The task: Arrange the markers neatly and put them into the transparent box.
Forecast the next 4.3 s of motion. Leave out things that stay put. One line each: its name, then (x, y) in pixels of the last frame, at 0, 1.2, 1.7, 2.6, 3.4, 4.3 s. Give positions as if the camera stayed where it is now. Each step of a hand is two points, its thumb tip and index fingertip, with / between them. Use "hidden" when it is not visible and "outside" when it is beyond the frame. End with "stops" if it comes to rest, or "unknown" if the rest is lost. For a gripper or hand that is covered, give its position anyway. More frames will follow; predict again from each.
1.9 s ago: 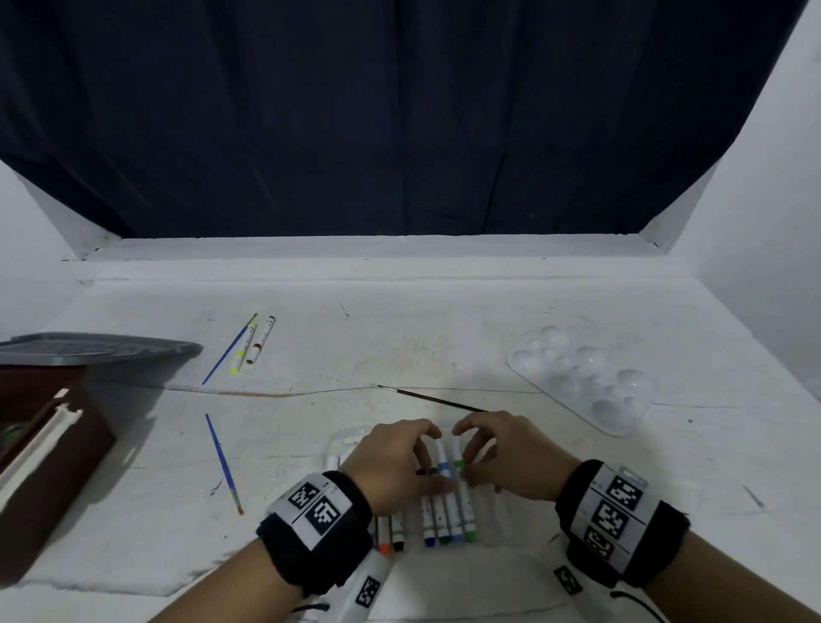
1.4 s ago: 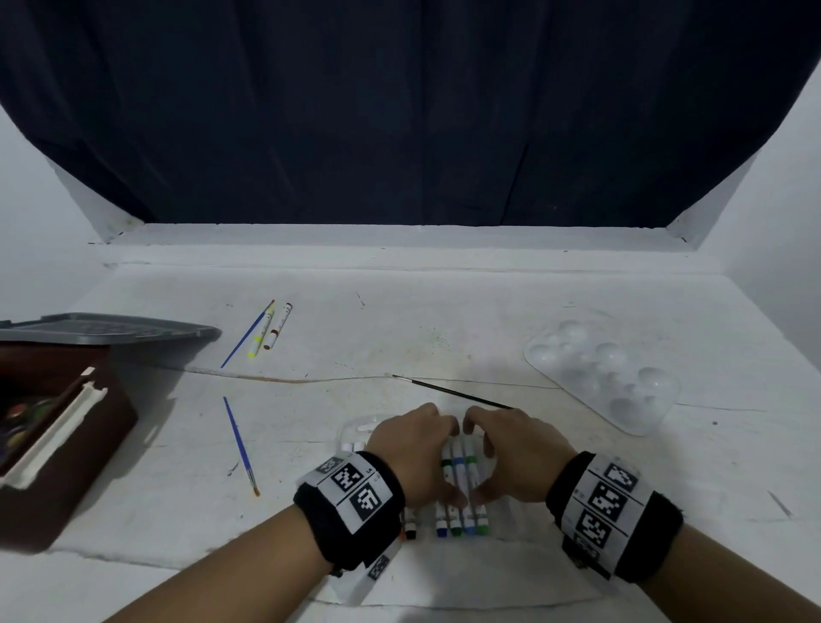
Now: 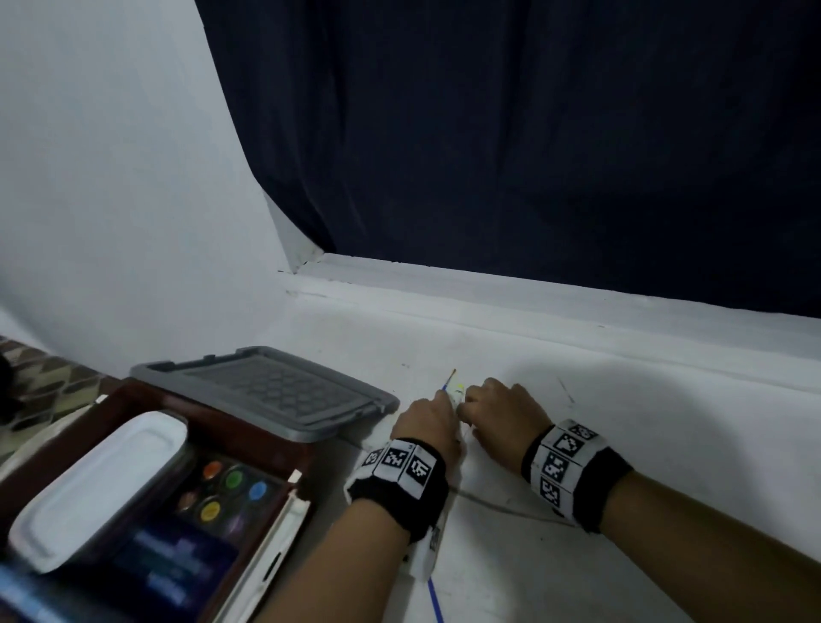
yellow marker: (459, 396) outside outside outside outside outside
left hand: (450, 425)/(441, 408) outside outside outside outside outside
right hand: (485, 415)/(460, 414) outside outside outside outside outside

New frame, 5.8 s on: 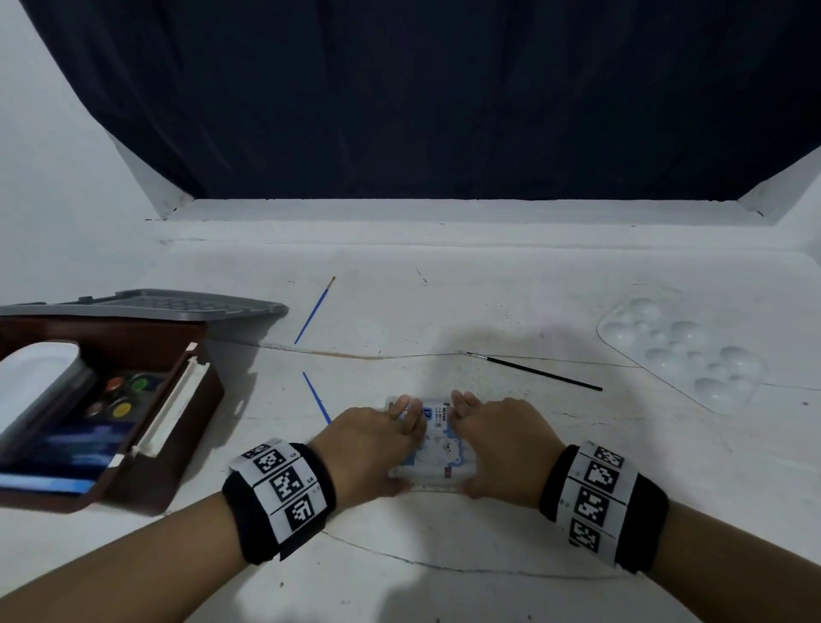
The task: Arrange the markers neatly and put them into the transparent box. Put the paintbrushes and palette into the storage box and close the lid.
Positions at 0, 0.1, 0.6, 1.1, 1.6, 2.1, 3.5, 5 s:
transparent marker case: (434, 446) (433, 445) (429, 443) (227, 387) (125, 400) (106, 398) stops
blue paintbrush: (318, 399) (318, 399) (318, 399) (125, 479) outside hidden hidden (355, 299)
thin blue paintbrush: (314, 310) (314, 310) (314, 310) (314, 310) (314, 310) (314, 310) (314, 310) (354, 297)
black paintbrush: (536, 371) (536, 371) (536, 371) (536, 371) (536, 371) (536, 371) (495, 343) (480, 364)
left hand: (392, 505)/(407, 429) (404, 489)/(421, 415) (407, 478)/(416, 409) (41, 395)/(63, 374) outside/(18, 392) outside/(16, 378) (366, 393)/(331, 394) (344, 318)/(334, 322)
right hand: (451, 483)/(443, 395) (450, 485)/(447, 408) (430, 485)/(432, 386) (161, 476)/(209, 358) (46, 430)/(94, 367) (70, 402)/(95, 363) (513, 346)/(509, 348) (483, 345)/(474, 343)

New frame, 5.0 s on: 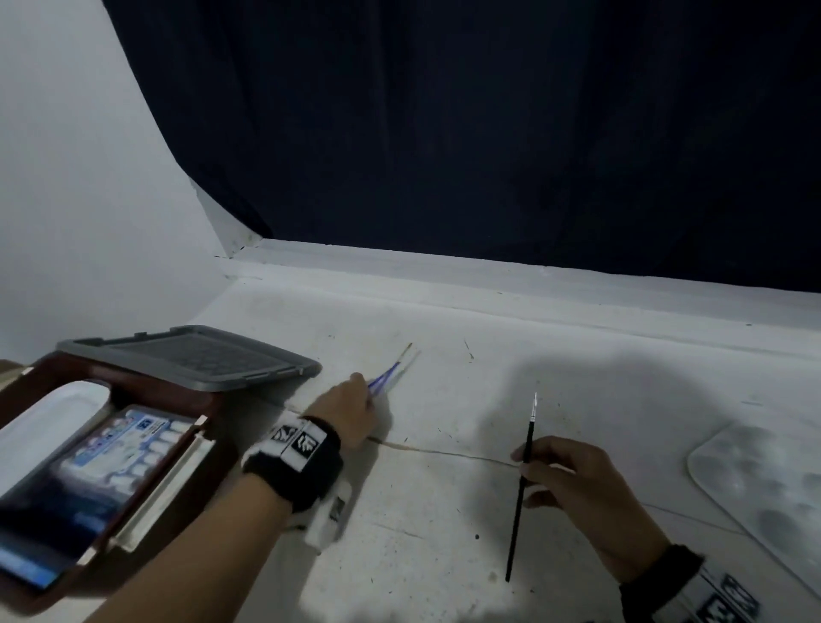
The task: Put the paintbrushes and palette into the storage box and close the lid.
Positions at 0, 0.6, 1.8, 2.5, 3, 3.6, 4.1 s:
blue paintbrush: (385, 379) (441, 560) (262, 525) outside outside outside outside
thin blue paintbrush: (387, 371) (456, 539) (344, 489) outside outside outside outside
black paintbrush: (521, 491) (449, 584) (356, 451) outside outside outside outside
left hand: (372, 396)/(362, 397) (450, 557)/(445, 585) (357, 444)/(402, 453) outside outside outside outside
right hand: (526, 469)/(515, 466) (454, 520)/(452, 533) (372, 426)/(366, 426) outside (8, 420)/(41, 419) outside/(18, 416) (82, 420)/(67, 435)

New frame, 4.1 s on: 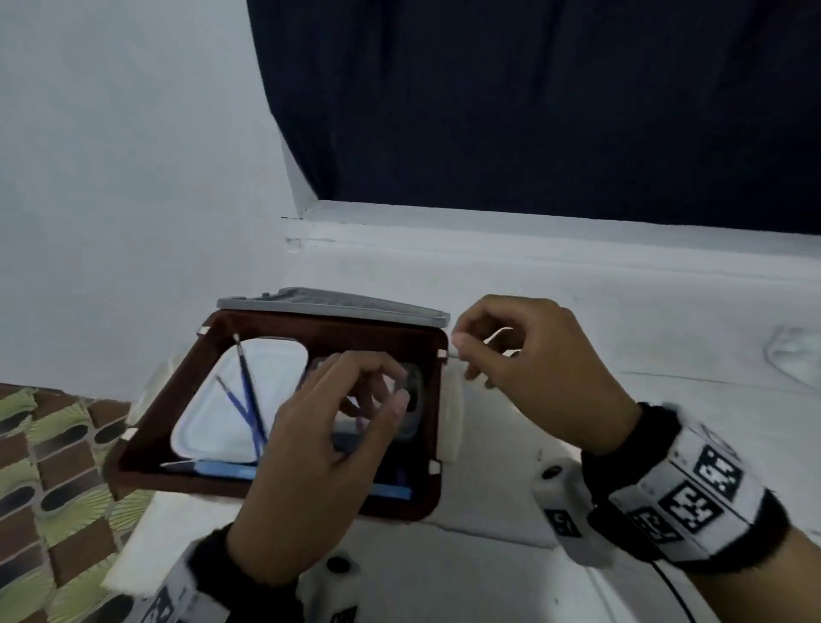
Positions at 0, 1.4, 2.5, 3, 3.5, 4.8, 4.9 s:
white paint palette: (798, 357) (731, 414) (426, 300) (258, 390) (271, 395) hidden hidden
gray storage box lid: (333, 306) (333, 306) (333, 306) (333, 306) (363, 307) (317, 403) (319, 401)
left hand: (404, 396)/(406, 381) (766, 462)/(703, 442) (245, 363)/(284, 331) (215, 295)/(241, 280) (242, 302)/(245, 302) (147, 394)/(169, 371) (147, 398)/(181, 377)
right hand: (456, 336)/(458, 347) (802, 464)/(770, 426) (499, 329)/(464, 298) (292, 411)/(239, 417) (286, 447)/(264, 425) (385, 411)/(357, 388) (397, 407)/(380, 365)

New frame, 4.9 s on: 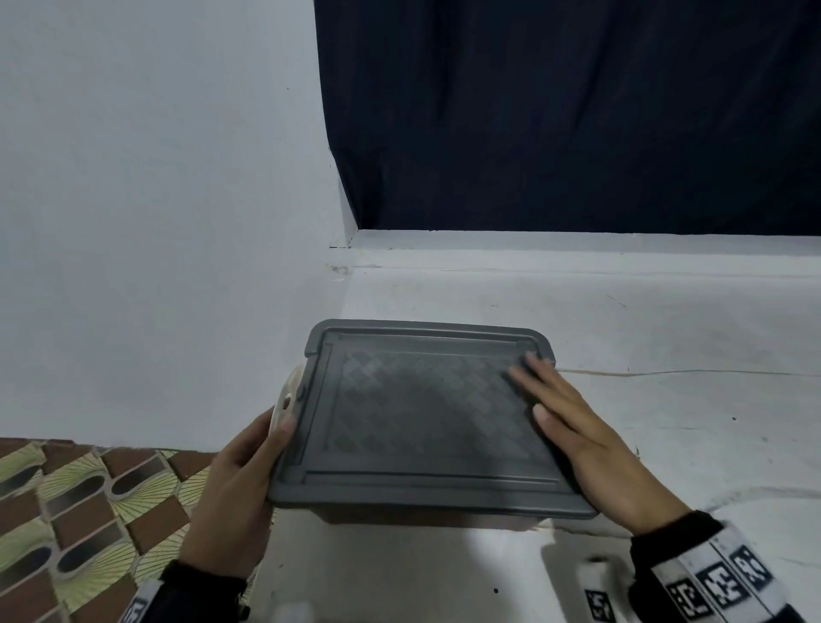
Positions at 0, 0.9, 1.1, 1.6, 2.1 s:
gray storage box lid: (426, 415) (427, 415) (428, 377) (442, 272) (440, 256)
brown storage box: (426, 515) (431, 505) (433, 446) (442, 309) (441, 284)
left hand: (289, 418)/(310, 397) (336, 414)/(335, 366) (351, 369)/(349, 330) (376, 252)/(375, 235) (384, 228)/(382, 214)
right hand: (532, 408)/(508, 370) (516, 397)/(546, 357) (514, 355)/(532, 322) (498, 256)/(512, 259) (493, 237)/(505, 240)

